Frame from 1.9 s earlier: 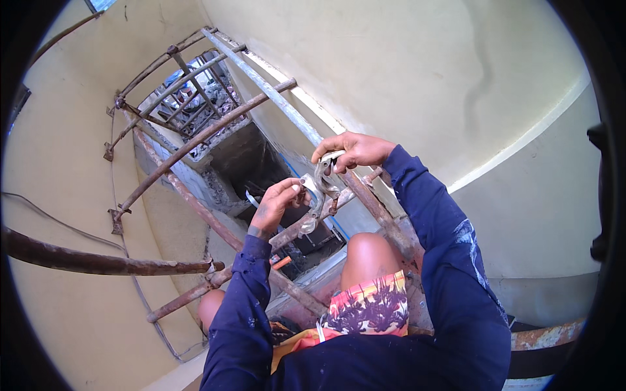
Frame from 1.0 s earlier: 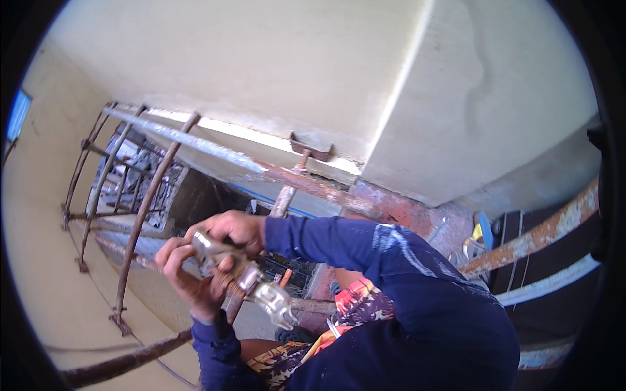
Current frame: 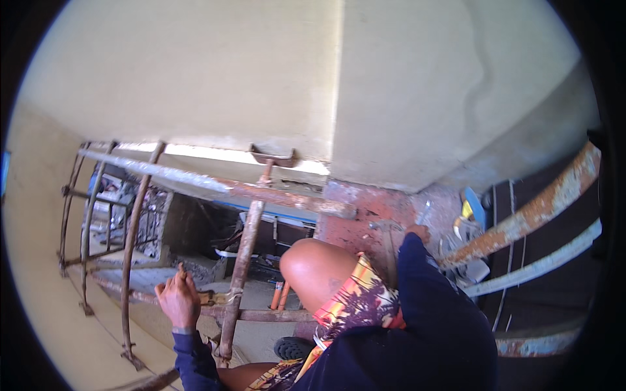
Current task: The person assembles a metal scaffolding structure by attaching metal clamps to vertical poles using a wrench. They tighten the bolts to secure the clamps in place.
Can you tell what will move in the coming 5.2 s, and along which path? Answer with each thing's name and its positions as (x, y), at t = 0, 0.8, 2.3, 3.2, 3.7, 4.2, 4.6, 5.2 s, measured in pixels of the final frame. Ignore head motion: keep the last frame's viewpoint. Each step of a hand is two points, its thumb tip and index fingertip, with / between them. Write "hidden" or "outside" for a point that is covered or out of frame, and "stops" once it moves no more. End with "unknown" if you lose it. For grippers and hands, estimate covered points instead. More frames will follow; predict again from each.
metal scaffolding swivel clamp: (203, 296) (207, 291) (243, 289) (243, 273) stops
silver combination wrench: (424, 214) (193, 270) (240, 281) (245, 267) (255, 275) (245, 271) (245, 273) (250, 269)
left hand: (185, 277)/(179, 270) (189, 260)/(184, 269) (237, 270)/(231, 276) (220, 258)/(221, 261) (224, 254)/(224, 258) (226, 258)/(226, 258) (229, 262)/(232, 262) (231, 262)/(236, 263)
right hand: (415, 224)/(421, 228) (247, 248)/(238, 234) (255, 276)/(262, 276) (260, 260)/(267, 262) (269, 273)/(276, 273) (256, 265)/(267, 269) (257, 270)/(269, 272) (267, 271)/(277, 270)

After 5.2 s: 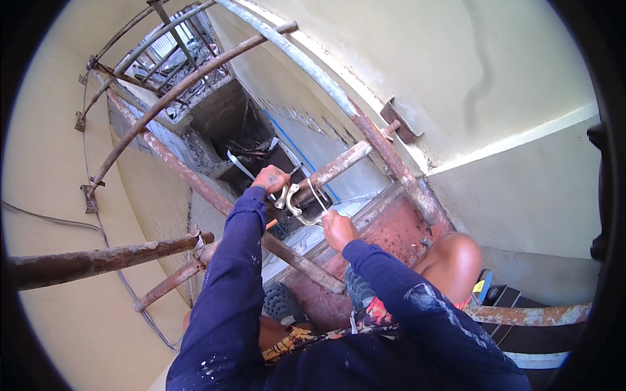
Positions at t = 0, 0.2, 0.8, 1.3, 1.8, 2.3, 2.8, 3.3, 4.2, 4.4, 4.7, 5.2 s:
metal scaffolding swivel clamp: (291, 198) (291, 200) (306, 179) (311, 225) (318, 200) (387, 184) hidden hidden hidden hidden hidden hidden
silver combination wrench: (323, 205) (324, 208) (344, 188) (364, 214) (367, 206) (464, 236) hidden hidden hidden hidden hidden hidden
left hand: (288, 182)/(290, 185) (287, 183)/(288, 188) (277, 160)/(285, 171) (299, 206)/(293, 213) (330, 203)/(302, 190) (383, 170)/(350, 111) unknown
right hand: (326, 217)/(333, 222) (327, 218)/(333, 221) (349, 203)/(365, 192) (372, 225)/(380, 224) (367, 223)/(371, 232) (460, 275)/(437, 271) unknown

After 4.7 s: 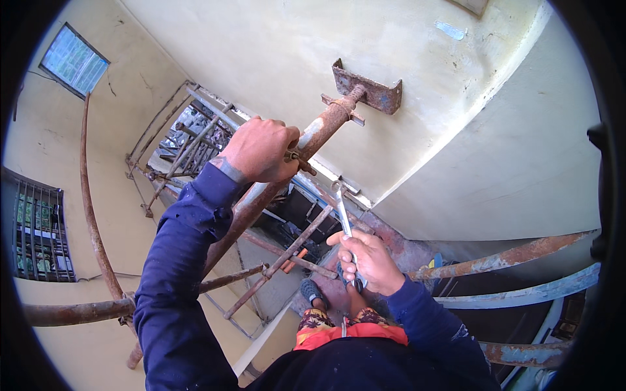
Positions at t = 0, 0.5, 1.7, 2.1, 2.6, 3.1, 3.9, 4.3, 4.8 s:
silver combination wrench: (347, 230) (343, 214) (286, 210) (277, 205) (288, 223) (339, 214) (341, 200) (338, 205) (332, 213)
left hand: (290, 159)/(287, 148) (288, 170)/(291, 159) (302, 139)/(290, 141) (301, 142)/(288, 141) (290, 170)/(294, 158) (290, 171)/(295, 167) stops
right hand: (346, 233)/(332, 240) (337, 212)/(329, 221) (279, 214)/(279, 224) (271, 206)/(260, 214) (288, 215)/(279, 225) (333, 216)/(324, 225) (331, 196)/(327, 212) (325, 198)/(319, 215) (326, 206)/(316, 220)

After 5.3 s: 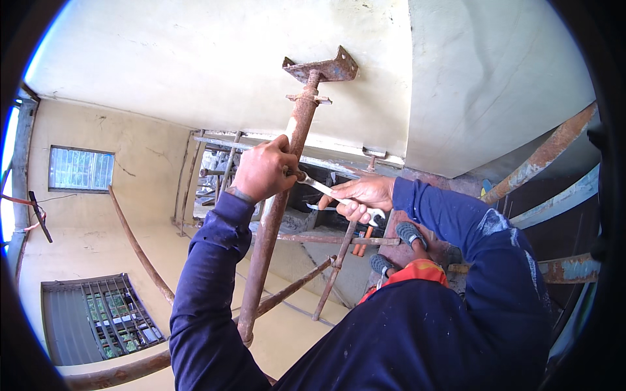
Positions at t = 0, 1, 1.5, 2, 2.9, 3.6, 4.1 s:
metal scaffolding swivel clamp: (288, 171) (288, 173) (289, 177) (282, 173) (207, 249) (314, 306) (315, 317)
silver combination wrench: (340, 197) (321, 210) (292, 210) (301, 201) (270, 232) (330, 279) (324, 286)
left hand: (292, 177)/(291, 172) (289, 156)/(279, 163) (285, 151)/(278, 162) (275, 147)/(271, 155) (157, 233)/(187, 235) (296, 296)/(308, 284) (299, 312)/(312, 295)
right hand: (330, 193)/(324, 208) (314, 210)/(317, 221) (285, 213)/(279, 223) (293, 207)/(296, 214) (266, 249)/(284, 218) (333, 288)/(336, 251) (320, 298)/(330, 266)

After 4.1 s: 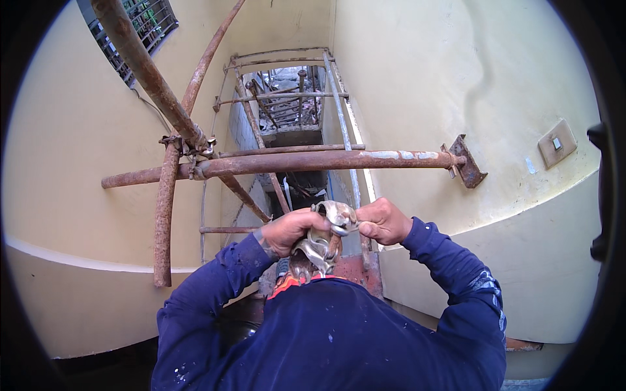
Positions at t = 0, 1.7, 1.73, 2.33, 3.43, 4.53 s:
metal scaffolding swivel clamp: (323, 235) (264, 217) (265, 220) (245, 220) (268, 218) (310, 179)
silver combination wrench: (360, 228) (363, 242) (363, 244) (337, 234) (338, 220) (354, 206)
left hand: (327, 218)/(341, 221) (286, 213)/(270, 202) (283, 215)/(268, 205) (268, 213)/(254, 205) (275, 218)/(279, 218) (303, 165)/(311, 154)
right hand: (358, 230)/(371, 224) (356, 242)/(345, 249) (356, 240)/(345, 248) (335, 235)/(324, 248) (336, 219)/(361, 204) (350, 222)/(354, 228)

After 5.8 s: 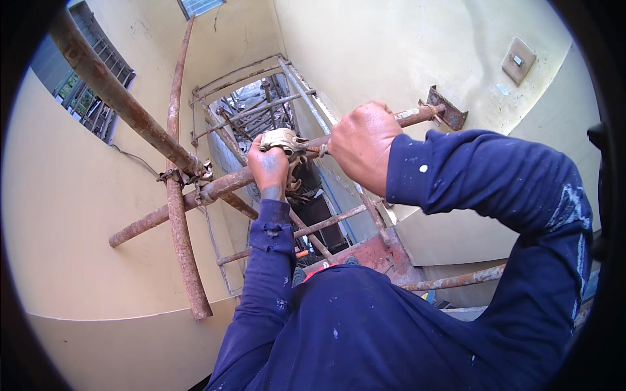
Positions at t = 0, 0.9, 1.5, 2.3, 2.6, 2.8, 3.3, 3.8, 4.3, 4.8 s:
metal scaffolding swivel clamp: (286, 156) (356, 168) (348, 189) (355, 212) (344, 190) (336, 183) (344, 210) (327, 203) (321, 195) (341, 225)
silver combination wrench: (331, 149) (394, 189) (393, 170) (406, 205) (389, 179) (380, 193) (393, 194) (374, 205) (360, 208) (379, 205)
left hand: (270, 145)/(266, 134) (348, 151)/(357, 143) (343, 180)/(354, 171) (365, 203)/(373, 202) (341, 181)/(347, 176) (329, 171)/(335, 167) (350, 199)/(358, 196) (320, 197)/(316, 192) (317, 191)/(309, 184) (337, 217)/(343, 209)
right hand: (361, 151)/(369, 151) (391, 198)/(393, 195) (401, 154)/(402, 137) (402, 191)/(415, 194) (400, 168)/(406, 168) (389, 209)/(392, 208) (394, 174)/(402, 174) (386, 211)/(394, 213) (367, 215)/(368, 223) (368, 191)/(378, 196)

